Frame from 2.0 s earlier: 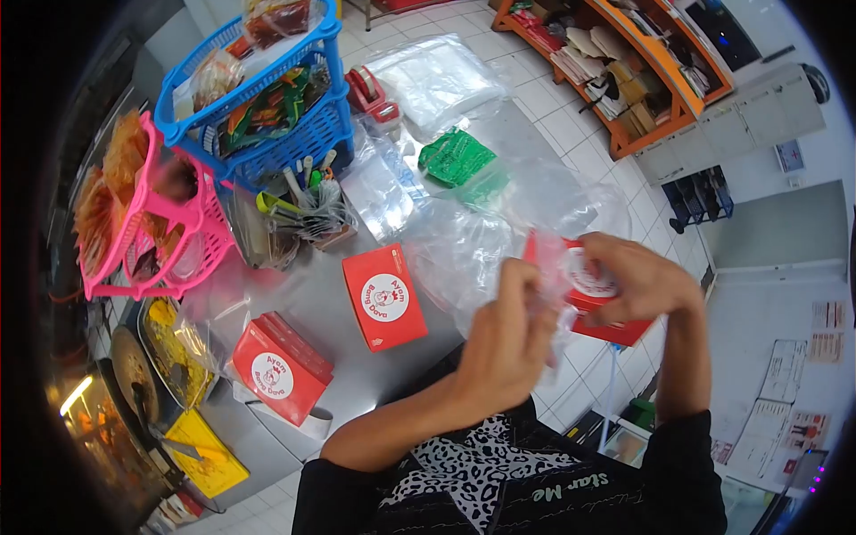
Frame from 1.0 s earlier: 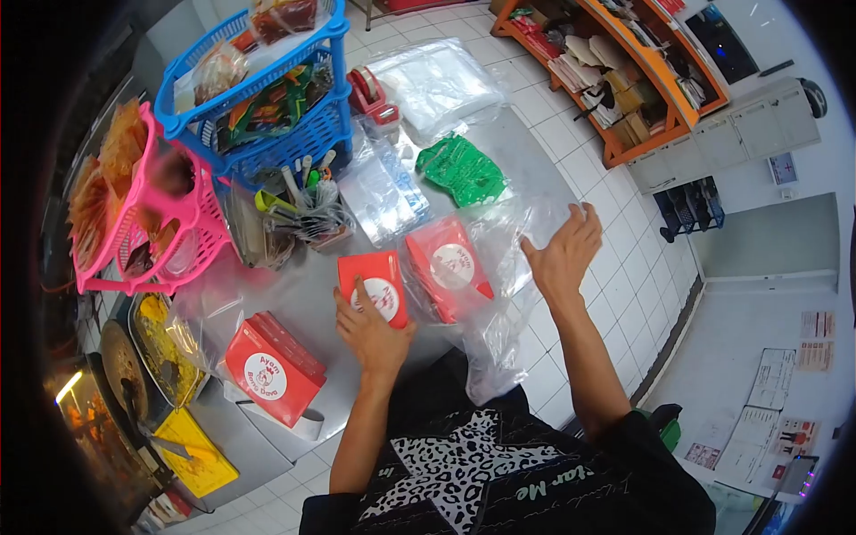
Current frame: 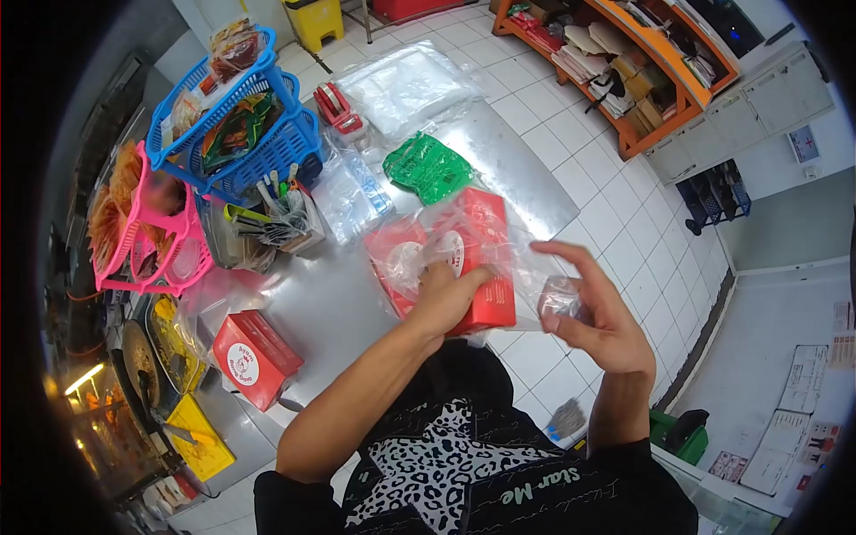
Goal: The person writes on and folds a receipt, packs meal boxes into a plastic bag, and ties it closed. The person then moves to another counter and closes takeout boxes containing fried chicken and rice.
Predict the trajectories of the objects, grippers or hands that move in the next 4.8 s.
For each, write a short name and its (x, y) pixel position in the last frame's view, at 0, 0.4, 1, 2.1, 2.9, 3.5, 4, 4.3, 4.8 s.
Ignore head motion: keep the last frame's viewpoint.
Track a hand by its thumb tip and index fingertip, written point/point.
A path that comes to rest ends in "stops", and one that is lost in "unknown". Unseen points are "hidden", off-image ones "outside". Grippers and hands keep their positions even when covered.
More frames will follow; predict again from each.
red meal box: (473, 259) (459, 234) (430, 251) (430, 251) (430, 251) hidden hidden hidden hidden
red meal box: (250, 361) (250, 361) (250, 361) (223, 353) (474, 318) (480, 250) (442, 243) (442, 243) (442, 227)
clear plastic carrier bag: (475, 261) (455, 275) (454, 265) (405, 280) (449, 249) (434, 273) (444, 264) (441, 267) (453, 254)
left hand: (485, 271)/(469, 259) (483, 241)/(454, 230) (418, 329)/(418, 320) (251, 365)/(188, 353) (468, 357)/(459, 250) (495, 258)/(438, 215) (422, 300)/(409, 287) (429, 367)/(431, 353) (305, 363)/(267, 333)
right hand: (550, 321)/(532, 273) (561, 322)/(530, 270) (577, 238)/(551, 193) (566, 251)/(541, 207) (591, 308)/(556, 246) (538, 311)/(513, 263) (561, 283)/(553, 259) (517, 297)/(506, 272) (430, 247)/(441, 210)

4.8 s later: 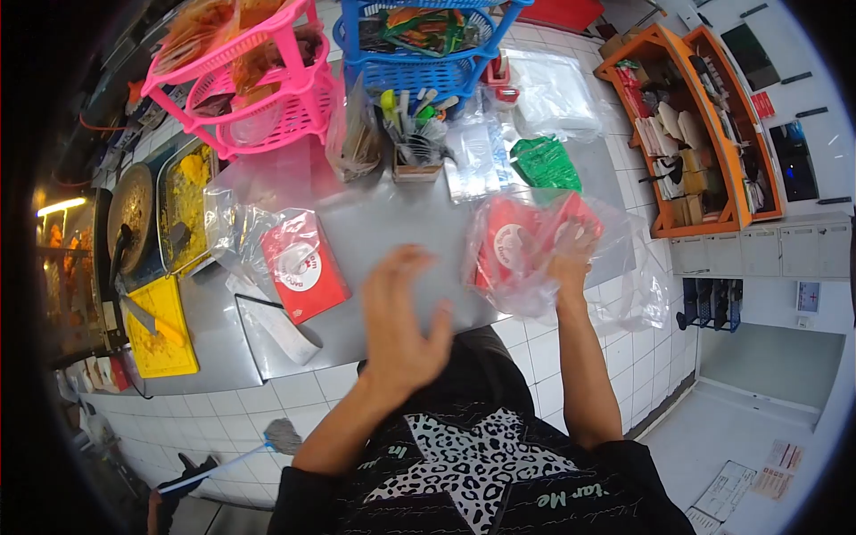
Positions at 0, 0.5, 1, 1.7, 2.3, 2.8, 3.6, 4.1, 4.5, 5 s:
red meal box: (302, 266) (303, 265) (372, 254) (400, 294) (586, 356) (536, 257) (522, 242) stops
clear plastic carrier bag: (555, 257) (542, 268) (538, 273) (538, 273) (540, 252) (533, 256) (538, 254) (590, 231) (560, 237) (581, 252)
left hand: (444, 305)/(426, 255) (344, 287)/(272, 284) (356, 298)/(319, 276) (374, 245)/(377, 221) (487, 321)/(474, 305) (583, 346)/(569, 298) (532, 374)/(530, 277) (579, 303)/(578, 213) (385, 257)/(368, 200) (258, 318)/(240, 287)
right hand: (546, 242)/(575, 217) (587, 318)/(592, 312) (363, 289)/(393, 253) (387, 329)/(397, 276) (600, 404)/(610, 344) (530, 270)/(546, 234) (538, 268)/(544, 247) (641, 325)/(640, 311) (766, 235)/(772, 208) (270, 305)/(261, 292)

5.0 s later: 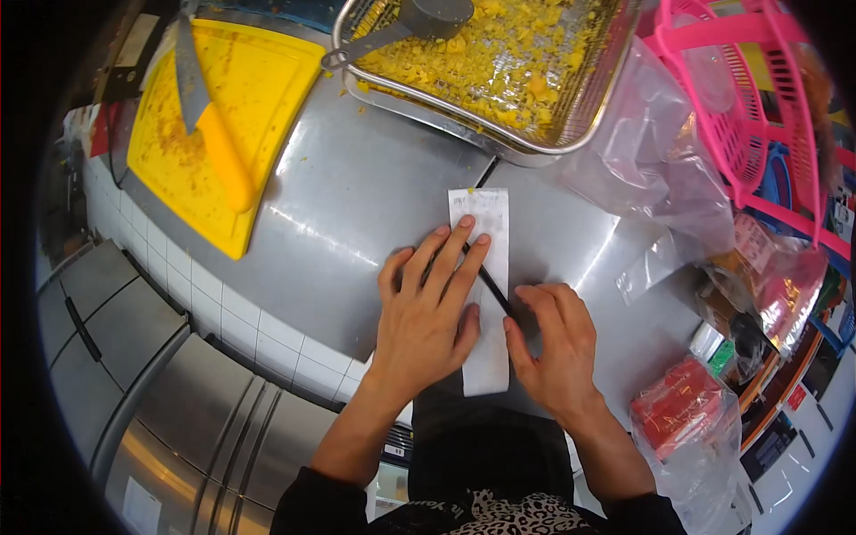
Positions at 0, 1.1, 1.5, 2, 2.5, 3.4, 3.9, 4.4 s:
white paper receipt: (484, 292) (484, 292) (484, 292) (484, 292) (481, 295) (627, 450) outside outside
black pen: (492, 285) (498, 294) (498, 294) (579, 257) stops
left hand: (467, 310)/(484, 243) (465, 306)/(475, 250) (466, 305)/(473, 248) (469, 304)/(479, 239) (478, 316)/(477, 246) (686, 467)/(691, 447) outside (700, 501)/(713, 497)
right hand: (515, 321)/(521, 293) (514, 317)/(512, 292) (515, 317)/(511, 293) (588, 297)/(599, 278) (500, 350)/(528, 305) (610, 488)/(615, 463) outside outside

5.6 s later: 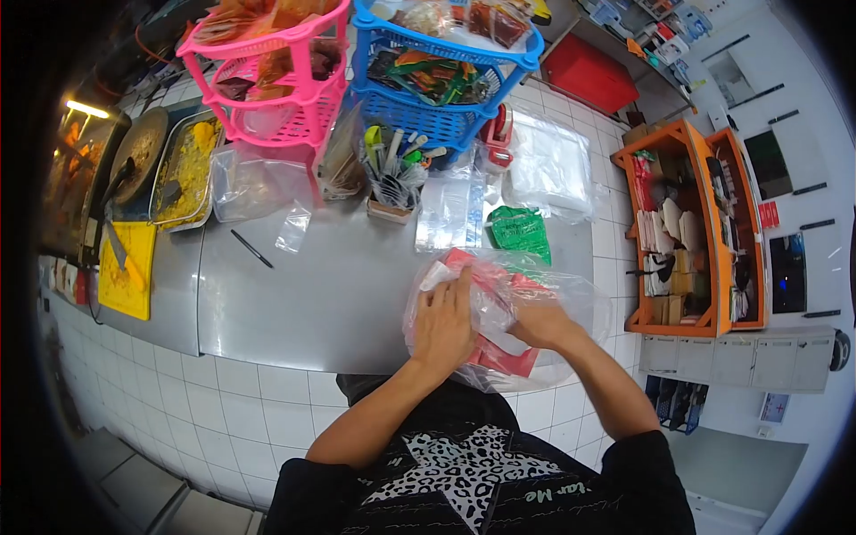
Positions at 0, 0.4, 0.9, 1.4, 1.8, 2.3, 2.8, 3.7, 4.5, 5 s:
red meal box: (522, 328) (522, 328) (522, 328) (522, 328) (522, 328) (522, 328) (522, 328) (565, 326) (471, 339) (408, 344)
red meal box: (455, 294) (455, 294) (455, 294) (455, 294) (455, 294) (455, 294) (455, 294) (479, 282) (382, 283) (325, 282)
clear plastic carrier bag: (506, 318) (512, 327) (516, 316) (508, 310) (504, 305) (480, 322) (484, 316) (475, 309) (546, 324) (343, 325)
white paper receipt: (479, 305) (516, 329) (516, 329) (516, 329) (516, 329) (516, 329) (516, 329) hidden hidden (305, 285)
left hand: (471, 320)/(466, 268) (489, 321)/(468, 262) (496, 319)/(470, 260) (590, 351)/(598, 308) (548, 381)/(551, 280) (517, 317)/(500, 270) (537, 341)/(537, 293) (557, 293)/(517, 307) (704, 334)/(703, 299) (349, 344)/(352, 333)
right hand: (502, 315)/(494, 285) (565, 394)/(561, 362) (634, 350)/(635, 342) (643, 320)/(670, 287) (601, 323)/(598, 305) (448, 403)/(437, 382) (498, 330)/(505, 297) (594, 318)/(582, 315) (695, 315)/(703, 298) (418, 331)/(402, 305)

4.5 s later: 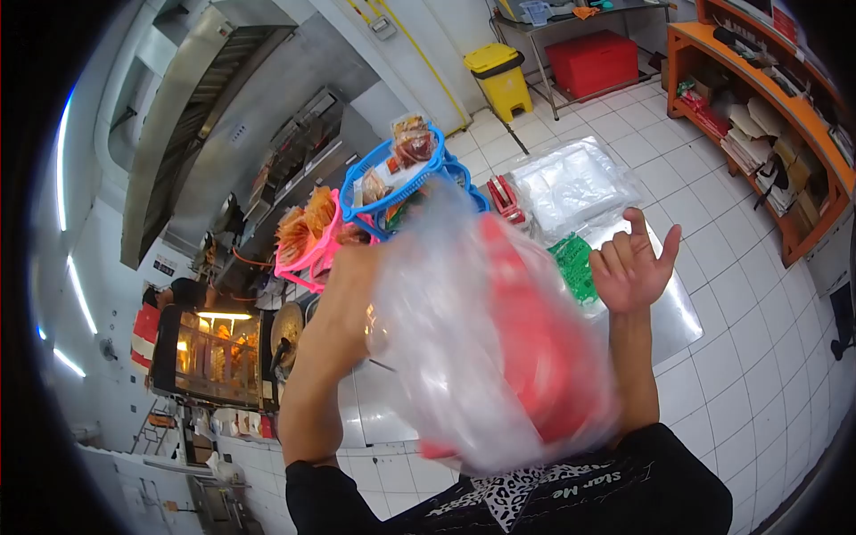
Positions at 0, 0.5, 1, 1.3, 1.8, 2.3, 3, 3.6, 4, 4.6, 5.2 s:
red meal box: (493, 367) (459, 385) (426, 385) (439, 360) (438, 356) (438, 356) (438, 356) (457, 346) stops
red meal box: (446, 353) (417, 366) (410, 371) (420, 372) (419, 374) (419, 374) (419, 374) (437, 372) (444, 378) (448, 375) (447, 385)
clear plastic carrier bag: (488, 334) (448, 392) (437, 385) (451, 379) (456, 381) (456, 384) (456, 392) (458, 371) (464, 379) stops
white paper receipt: hidden (405, 371) (401, 372) (416, 384) (422, 392) stops
left hand: (440, 295)/(401, 281) (416, 393)/(414, 385) (406, 376)/(405, 378) (433, 380)/(430, 377) (435, 391)/(430, 374) (434, 390)/(426, 381) (431, 392)/(425, 376) (439, 372)/(444, 371) (446, 377)/(455, 371) (445, 373)/(456, 367) (447, 385)/(450, 370)
right hand: (683, 233)/(637, 218) (477, 376)/(473, 363) (474, 320)/(475, 321) (450, 259)/(451, 255) (450, 265)/(448, 263) (451, 253)/(444, 251) (438, 377)/(430, 371) (443, 394)/(430, 379) (454, 377)/(454, 368) (453, 384)/(448, 374) (463, 371)/(462, 370)

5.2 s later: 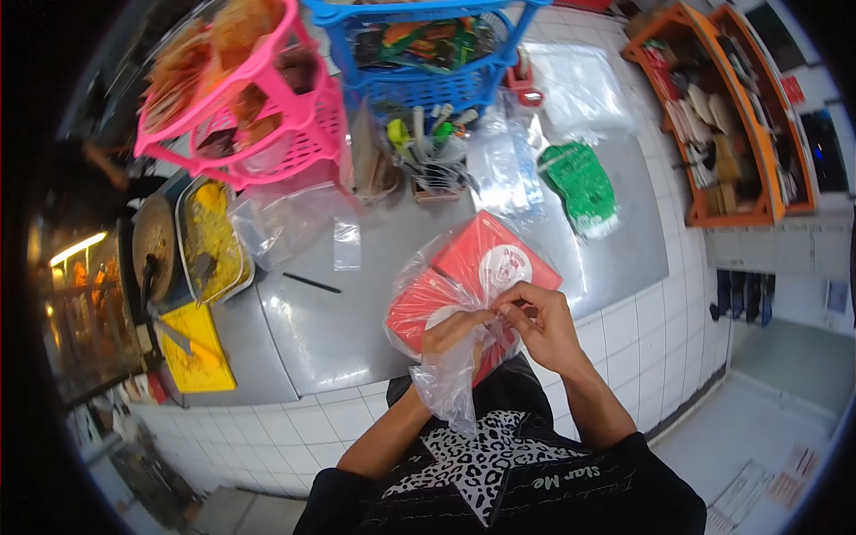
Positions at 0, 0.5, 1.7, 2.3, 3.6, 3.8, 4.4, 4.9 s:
red meal box: (504, 267) (504, 258) (488, 295) hidden hidden hidden hidden hidden
left hand: (478, 331)/(489, 311) (489, 337)/(484, 324) (284, 272)/(267, 256) (395, 456)/(399, 460) (143, 419)/(133, 413) (151, 406)/(141, 396) (143, 392)/(148, 384) (148, 407)/(138, 394)
right hand: (503, 309)/(498, 307) (516, 324)/(505, 311) (513, 226)/(503, 225) (242, 455)/(231, 448) (161, 413)/(147, 399) (152, 401)/(146, 383) (148, 389)/(156, 386) (155, 407)/(146, 396)

